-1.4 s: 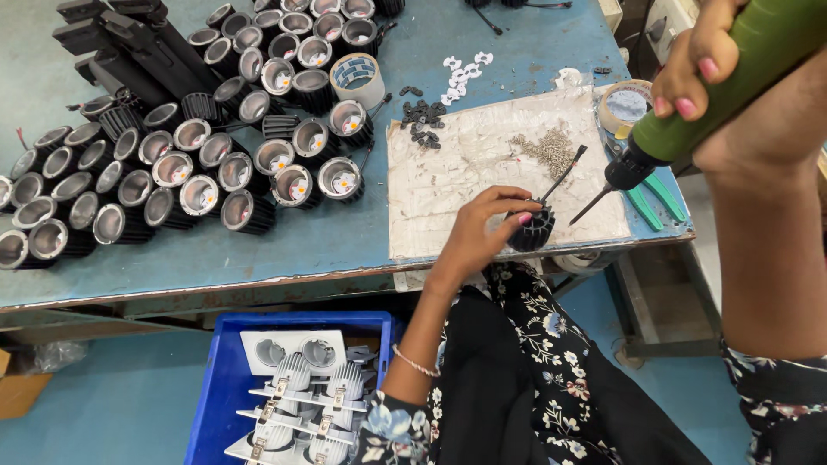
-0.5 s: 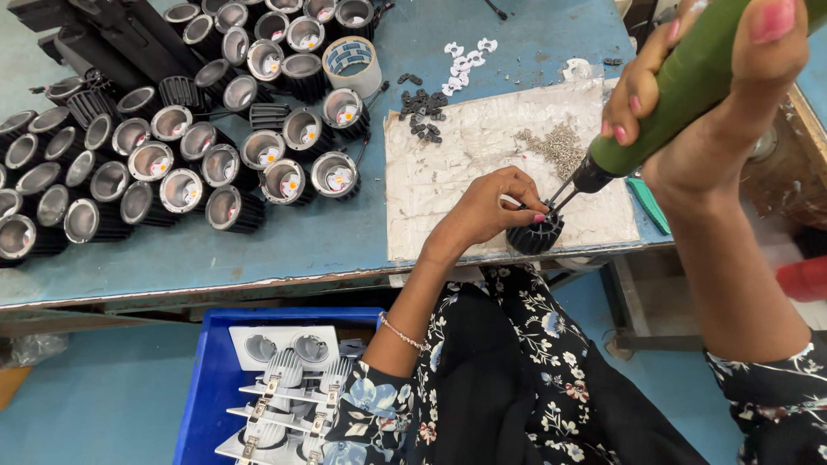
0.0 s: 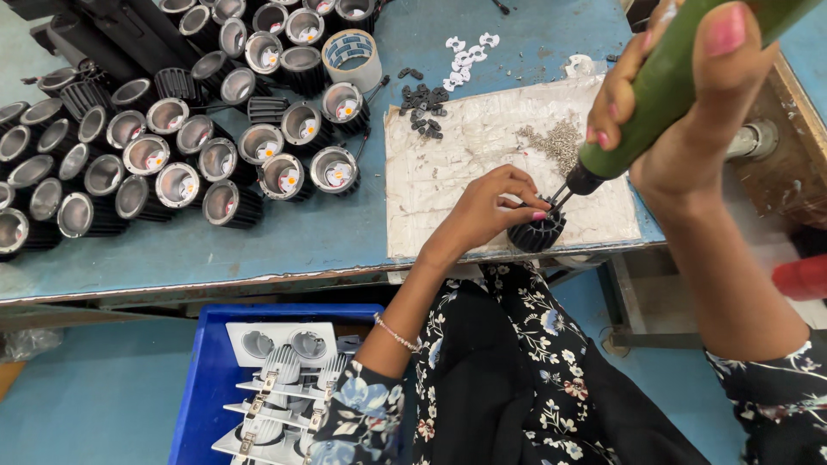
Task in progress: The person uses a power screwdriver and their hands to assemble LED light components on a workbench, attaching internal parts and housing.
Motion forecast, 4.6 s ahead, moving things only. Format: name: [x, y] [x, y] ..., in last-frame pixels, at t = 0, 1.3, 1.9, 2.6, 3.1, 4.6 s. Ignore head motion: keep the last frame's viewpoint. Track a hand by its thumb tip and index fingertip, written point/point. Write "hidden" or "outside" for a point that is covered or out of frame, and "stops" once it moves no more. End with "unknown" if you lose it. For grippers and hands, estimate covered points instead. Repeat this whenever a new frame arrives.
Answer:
green power screwdriver: [659, 90] [667, 86] [667, 80] [656, 77] [643, 78] [617, 71]
left hand: [542, 214]/[544, 199] [557, 249]/[546, 206] [557, 248]/[546, 206] [559, 246]/[520, 195] [560, 246]/[520, 186] [565, 244]/[537, 193]
right hand: [722, 50]/[653, 70] [715, 31]/[655, 53] [775, 27]/[648, 62] [749, 26]/[656, 48] [708, 20]/[645, 52] [579, 66]/[601, 55]

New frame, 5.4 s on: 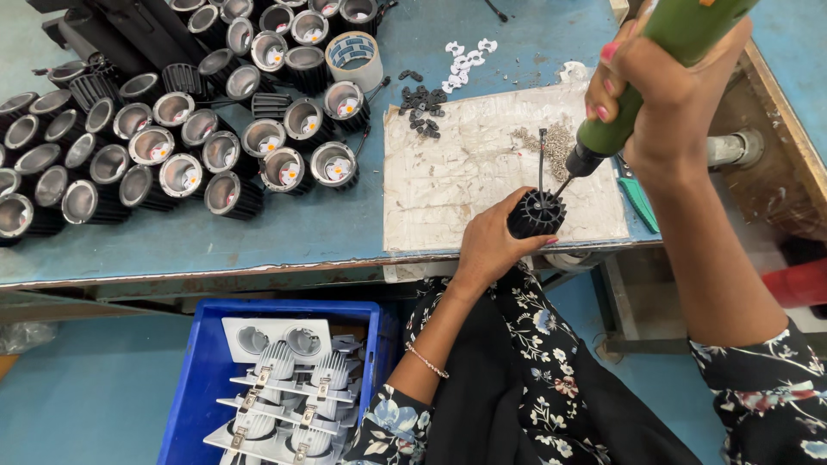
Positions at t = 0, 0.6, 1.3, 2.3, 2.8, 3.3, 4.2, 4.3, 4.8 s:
green power screwdriver: [640, 75] [642, 76] [641, 78] [622, 84] [672, 83] [635, 91] stops
right hand: [622, 49]/[628, 70] [621, 70]/[636, 45] [618, 106]/[626, 67] [593, 99]/[606, 77] [784, 52]/[658, 74] [715, 51]/[630, 68] [734, 55]/[627, 76] [719, 60]/[623, 76] [693, 52]/[630, 82]

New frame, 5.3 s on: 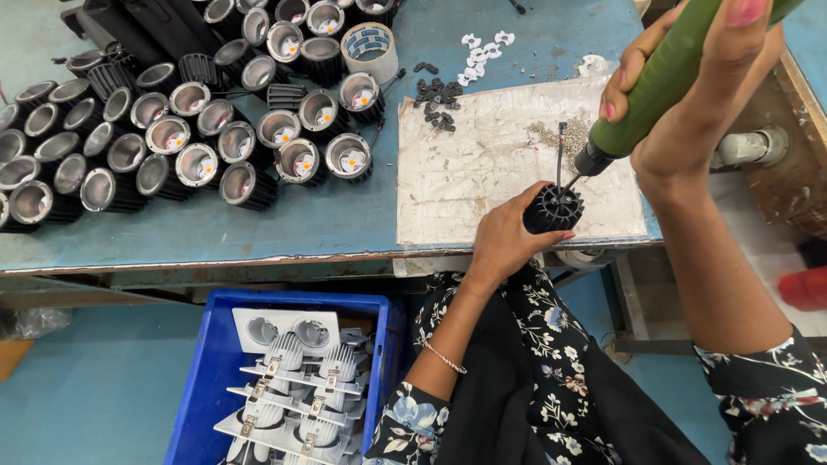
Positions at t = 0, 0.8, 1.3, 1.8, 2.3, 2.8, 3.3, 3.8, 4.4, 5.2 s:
green power screwdriver: [662, 78] [651, 74] [653, 75] [633, 73] [755, 42] [765, 74] [675, 72] [668, 83] [657, 77] [635, 77]
left hand: [574, 236]/[552, 186] [574, 237]/[551, 184] [574, 236]/[551, 185] [573, 237]/[550, 188] [579, 219]/[555, 204] [572, 242]/[548, 190] [570, 239]/[549, 183] stops
right hand: [742, 42]/[663, 61] [626, 55]/outside [621, 50]/[657, 47] [603, 40]/[628, 45] outside outside/[752, 63] [800, 63]/[661, 66] [670, 53]/[667, 58] [761, 75]/[638, 74] [721, 75]/[614, 90]

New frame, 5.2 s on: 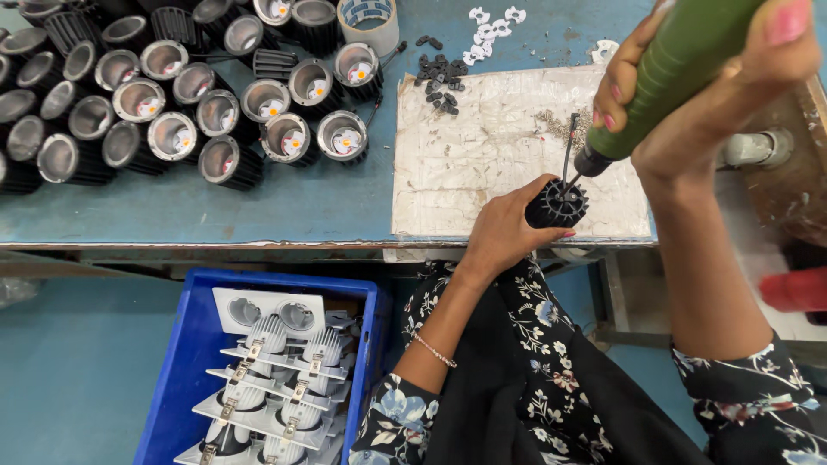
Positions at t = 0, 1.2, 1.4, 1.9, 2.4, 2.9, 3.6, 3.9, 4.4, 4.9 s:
green power screwdriver: [672, 71] [735, 64] [734, 67] [724, 70] [719, 83] [713, 82] [711, 81] [704, 73] [779, 56] [809, 55]
left hand: [573, 235]/[556, 177] [573, 237]/[555, 177] [574, 236]/[556, 176] [574, 235]/[556, 175] [572, 236]/[556, 177] [572, 238]/[555, 177] [571, 238]/[553, 180] [570, 236]/[553, 179] [574, 238]/[552, 184] [571, 224]/[563, 195]
right hand: [776, 76]/[642, 83] outside/[725, 58] outside/[727, 57] [824, 50]/[720, 54] [810, 97]/[709, 65] [799, 91]/[708, 71] [816, 78]/[689, 78] [811, 89]/[673, 78] outside/[787, 30] outside/[825, 39]

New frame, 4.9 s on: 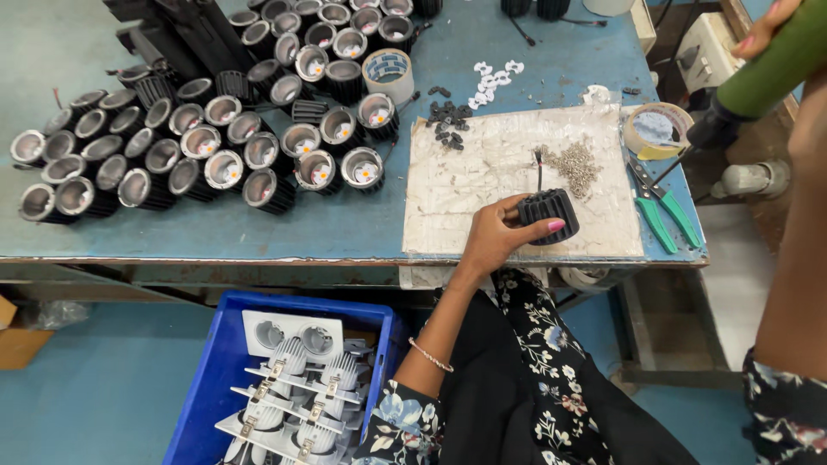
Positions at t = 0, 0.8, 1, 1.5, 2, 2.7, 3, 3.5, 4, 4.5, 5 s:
green power screwdriver: [769, 75] outside stops
black finned LED housing: [548, 216] [233, 228] [222, 233] [225, 218] [237, 200] stops
black finned LED housing: [553, 8] [553, 8] [553, 8] [553, 8] [553, 8] [516, 24] [516, 14] [583, 230] [600, 290] [591, 285] [571, 246]
small white square LED chip: hidden hidden hidden hidden hidden hidden hidden [595, 232] [619, 289] [615, 296] [589, 239]
left hand: [554, 226]/[550, 203] [266, 229]/[203, 217] [249, 242]/[189, 219] [254, 230]/[206, 198] [292, 206]/[244, 194] [474, 233]/[477, 228] [479, 225]/[481, 222] [585, 278]/[571, 184] [606, 325]/[576, 254] [591, 329]/[583, 256] [570, 278]/[577, 220]
right hand: [798, 40]/[763, 59] [562, 195]/[577, 181] [566, 200]/[582, 184] [571, 199]/[580, 187] [564, 193]/[570, 186] [502, 46]/[519, 12] [504, 36]/[522, 23] [610, 264]/[610, 235] [649, 284]/[627, 266] [630, 306]/[606, 291] [600, 239]/[591, 232]

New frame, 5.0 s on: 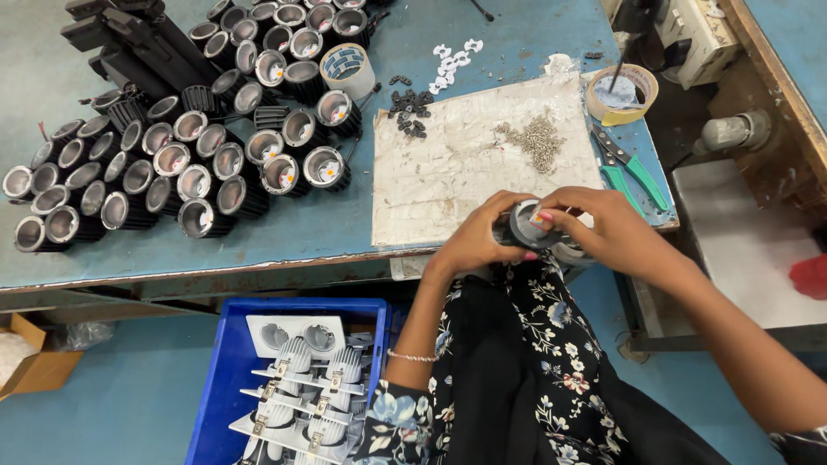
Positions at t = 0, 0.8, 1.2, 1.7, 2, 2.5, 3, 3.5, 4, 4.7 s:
black finned LED housing: [527, 226] [515, 217] [513, 220] [522, 221] [517, 219] [506, 195] [508, 188] stops
small white square LED chip: [538, 217] [526, 207] [527, 216] [506, 224] [508, 212] [510, 190] [513, 190] [519, 190] stops
left hand: [531, 258]/[534, 198] [524, 241]/[517, 214] [522, 230]/[520, 220] [508, 224]/[507, 217] [513, 220]/[512, 212] [511, 201]/[507, 195] [503, 193]/[511, 193] [518, 196]/[514, 194] stops
right hand: [547, 216]/[541, 210] [538, 223]/[525, 203] [539, 216]/[531, 205] [531, 236]/[529, 191] [517, 253]/[515, 192] [519, 207]/[518, 181] [521, 196]/[518, 183] [650, 120]/[650, 101] [651, 95]/[651, 88] [660, 87]/[650, 86]

